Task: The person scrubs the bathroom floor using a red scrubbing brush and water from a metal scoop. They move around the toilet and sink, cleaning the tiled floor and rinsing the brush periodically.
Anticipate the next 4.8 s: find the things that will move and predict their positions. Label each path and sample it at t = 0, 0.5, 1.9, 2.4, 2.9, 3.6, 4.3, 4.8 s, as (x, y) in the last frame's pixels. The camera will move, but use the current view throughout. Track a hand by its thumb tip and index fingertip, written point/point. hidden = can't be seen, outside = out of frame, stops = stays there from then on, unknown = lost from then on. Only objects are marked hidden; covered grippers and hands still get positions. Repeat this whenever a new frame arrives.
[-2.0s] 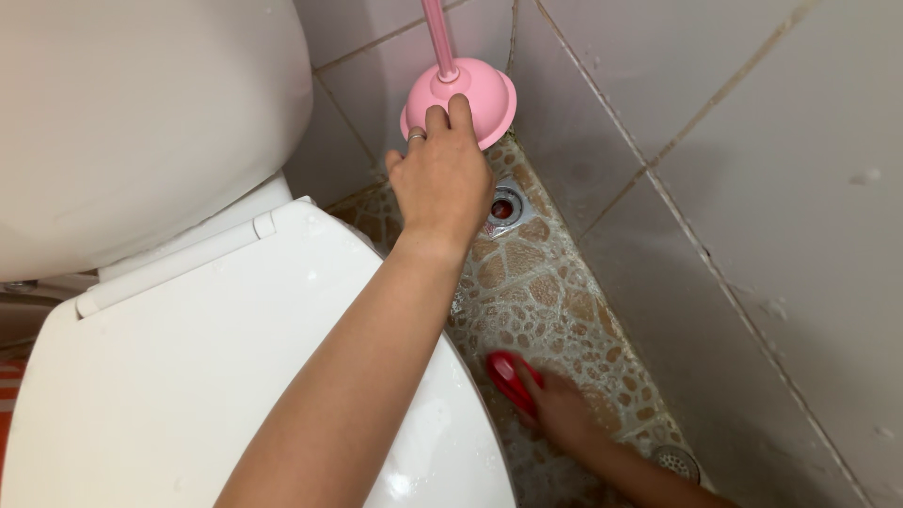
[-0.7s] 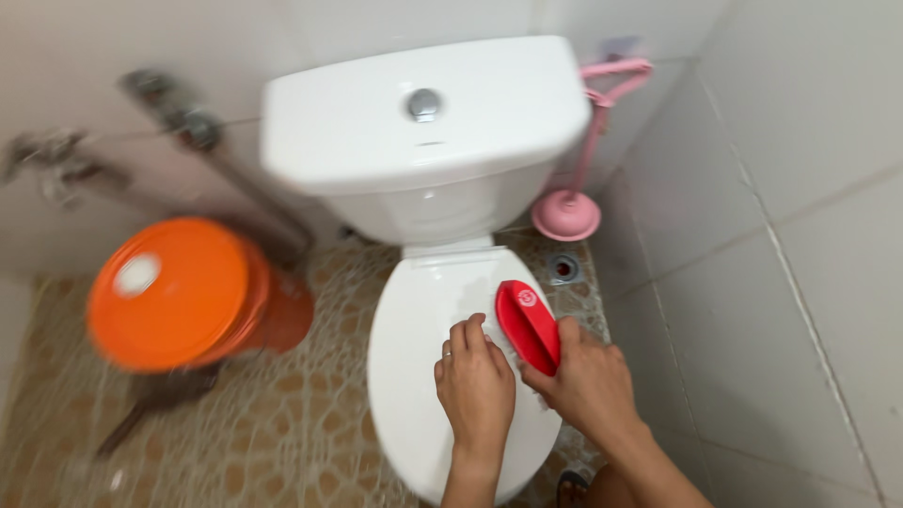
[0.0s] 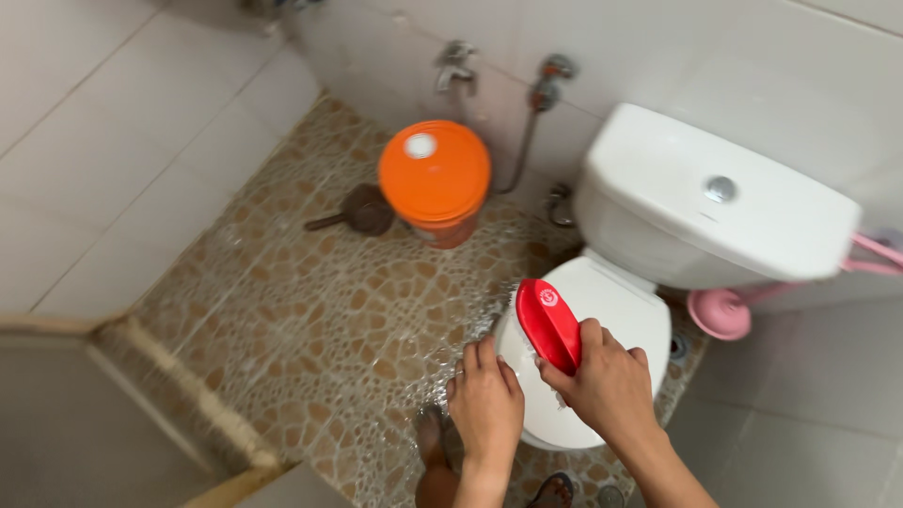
red scrubbing brush: (547, 326) (317, 279) (271, 47) (313, 55) (307, 168) (343, 338) (379, 336) (421, 350)
left hand: (499, 364)/(490, 342) (272, 317)/(268, 299) (232, 55)/(232, 55) (277, 51)/(285, 47) (290, 134)/(302, 132) (313, 308)/(328, 302) (368, 296)/(379, 280) (379, 321)/(390, 323)
right hand: (540, 366)/(584, 350) (315, 319)/(346, 286) (258, 74)/(294, 55) (287, 67)/(317, 72) (280, 162)/(289, 193) (330, 330)/(343, 357) (368, 344)/(383, 345) (410, 350)/(425, 355)

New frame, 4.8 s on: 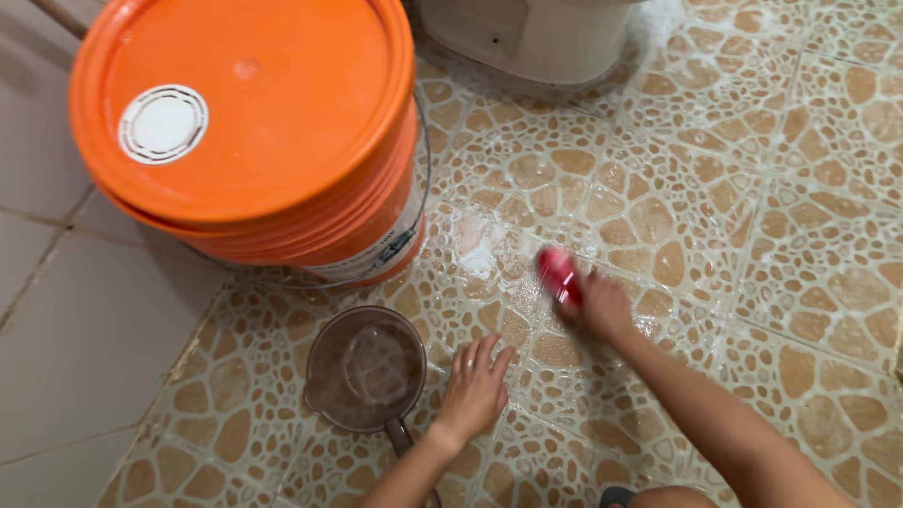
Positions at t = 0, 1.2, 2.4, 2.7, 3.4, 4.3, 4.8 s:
red scrubbing brush: (562, 279) (575, 440) (780, 335) (545, 429) (526, 363) (493, 442) (638, 297)
left hand: (502, 381)/(509, 346) (566, 400)/(566, 356) (556, 404)/(559, 359) (569, 392)/(550, 354) (554, 378)/(531, 345) (558, 371)/(534, 341) (564, 375)/(538, 344)
right hand: (562, 307)/(573, 271) (588, 454)/(587, 416) (742, 354)/(789, 354) (543, 452)/(547, 406) (542, 389)/(533, 354) (519, 457)/(498, 431) (629, 319)/(647, 285)

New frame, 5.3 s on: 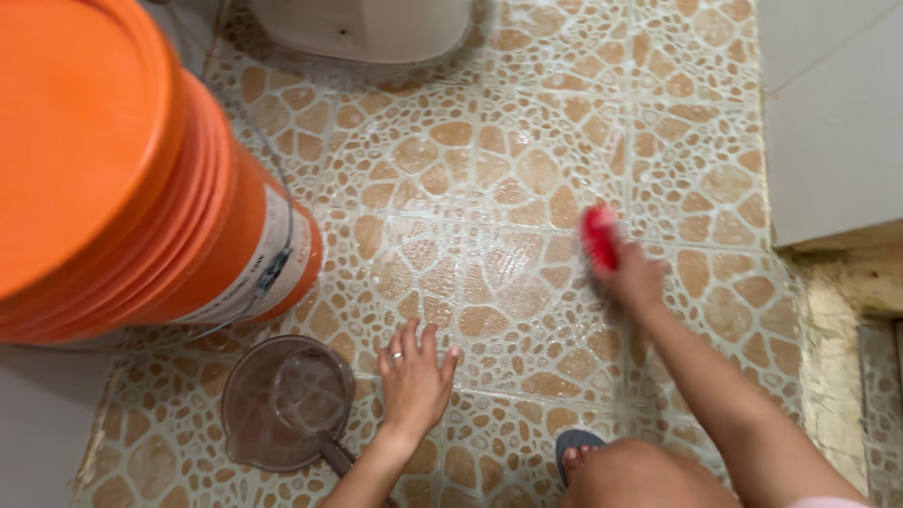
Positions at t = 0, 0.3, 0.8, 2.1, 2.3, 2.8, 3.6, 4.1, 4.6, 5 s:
red scrubbing brush: (601, 243) (639, 354) (753, 281) (722, 221) (667, 202) (559, 228) (447, 344) (365, 209) (352, 227) (297, 277)
brown translucent water scoop: (288, 404) (288, 404) (288, 404) (288, 404) (288, 404) (288, 404) (288, 404) (288, 404) (288, 404) (302, 357)
left hand: (456, 347)/(430, 325) (463, 367)/(441, 338) (474, 378)/(453, 346) (545, 304)/(544, 268) (529, 299)/(528, 264) (498, 300)/(491, 263) (439, 281)/(424, 255) (367, 307)/(348, 283) (288, 363)/(239, 353) (315, 401)/(321, 403)
right hand: (588, 269)/(613, 238) (645, 383)/(649, 356) (722, 290)/(763, 285) (694, 239)/(743, 208) (644, 228)/(680, 193) (555, 254)/(558, 250) (450, 355)/(441, 331) (377, 233)/(370, 187) (363, 249)/(358, 201) (321, 301)/(304, 254)

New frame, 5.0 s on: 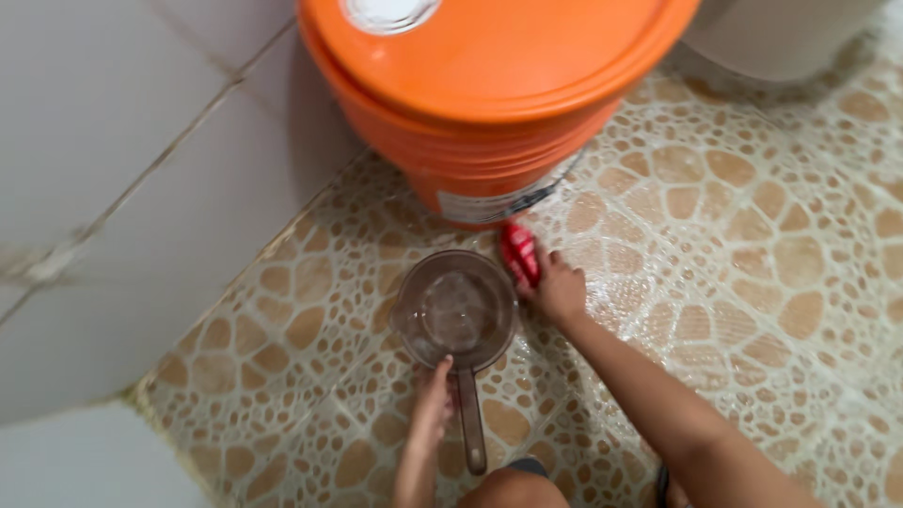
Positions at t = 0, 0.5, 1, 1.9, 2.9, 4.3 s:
red scrubbing brush: (521, 255) (434, 249) (350, 207) (481, 255) (501, 308) (501, 308)
brown translucent water scoop: (454, 312) (316, 335) (332, 307) (320, 307) (375, 309) (375, 309)
orange bucket lid: (501, 25) (501, 25) (501, 25) (501, 25) (501, 25) outside
left hand: (448, 361)/(439, 360) (334, 386)/(349, 392) (366, 360)/(384, 367) (367, 366)/(385, 376) (408, 372)/(406, 374) (378, 8)/(336, 10)
right hand: (516, 286)/(534, 238) (450, 283)/(452, 239) (371, 235)/(368, 187) (506, 290)/(501, 244) (515, 276)/(538, 252) outside

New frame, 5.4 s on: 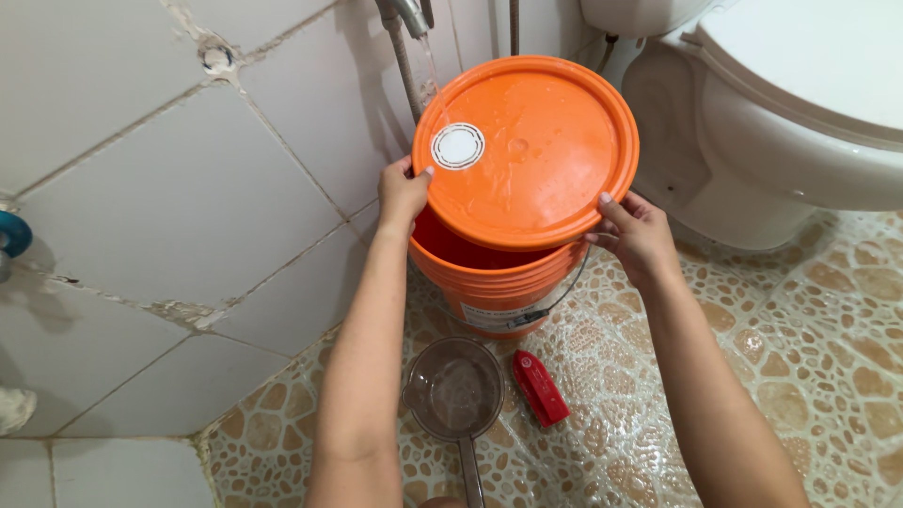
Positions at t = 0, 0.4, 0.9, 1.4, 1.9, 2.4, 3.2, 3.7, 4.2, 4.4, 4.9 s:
orange bucket lid: (523, 148) (521, 148) (510, 163) (529, 160) (648, 231) (745, 322) (682, 319) (781, 336) outside hidden hidden
left hand: (429, 166)/(424, 154) (430, 162)/(424, 151) (418, 170)/(413, 165) (449, 124)/(440, 121) (615, 146)/(577, 102) (611, 292)/(590, 266) (613, 293)/(604, 282) (768, 297)/(750, 269) outside unknown
right hand: (603, 193)/(593, 193) (606, 197)/(593, 200) (594, 202)/(584, 208) (616, 208)/(609, 215) (714, 326)/(710, 341) (864, 386)/(846, 388) (770, 390)/(799, 372) (852, 310)/(833, 292) outside unknown

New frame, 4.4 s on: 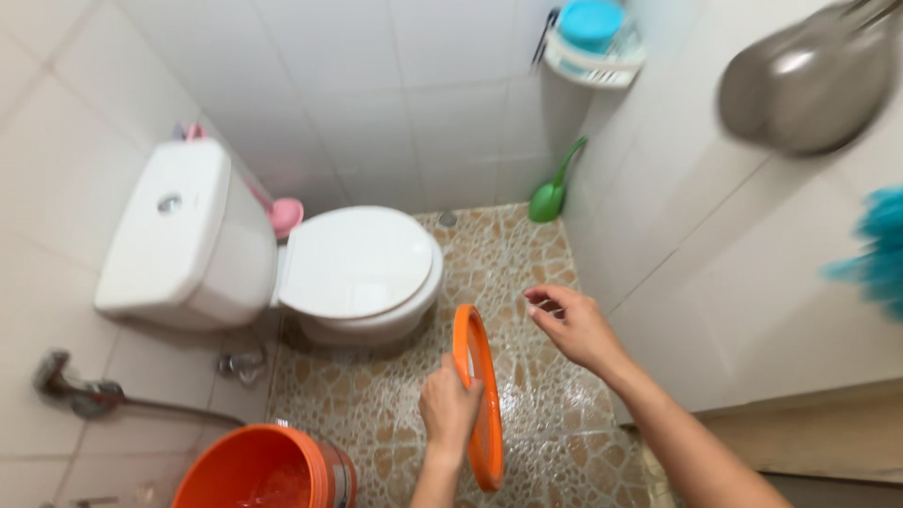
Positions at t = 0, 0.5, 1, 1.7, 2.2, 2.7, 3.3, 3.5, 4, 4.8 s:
orange bucket lid: (478, 397) (604, 266) (665, 201) (685, 176) (602, 246) (438, 439) outside outside outside outside
gray water scoop: (804, 87) (804, 87) (758, 100) (735, 80) (598, 71) (400, 263) (243, 451) (199, 491) (195, 490) (164, 481)
left hand: (474, 381)/(456, 366) (607, 227)/(588, 221) (666, 133)/(660, 133) (689, 115)/(679, 113) (577, 198)/(566, 193) (397, 429)/(391, 418) outside outside outside outside
right hand: (532, 310)/(528, 294) (698, 168)/(691, 151) (768, 68)/(768, 42) outside/(839, 8) (710, 42)/(706, 43) (494, 261)/(507, 250) (314, 426)/(344, 403) (279, 454)/(315, 427) (246, 448)/(279, 424) (219, 455)/(227, 449)

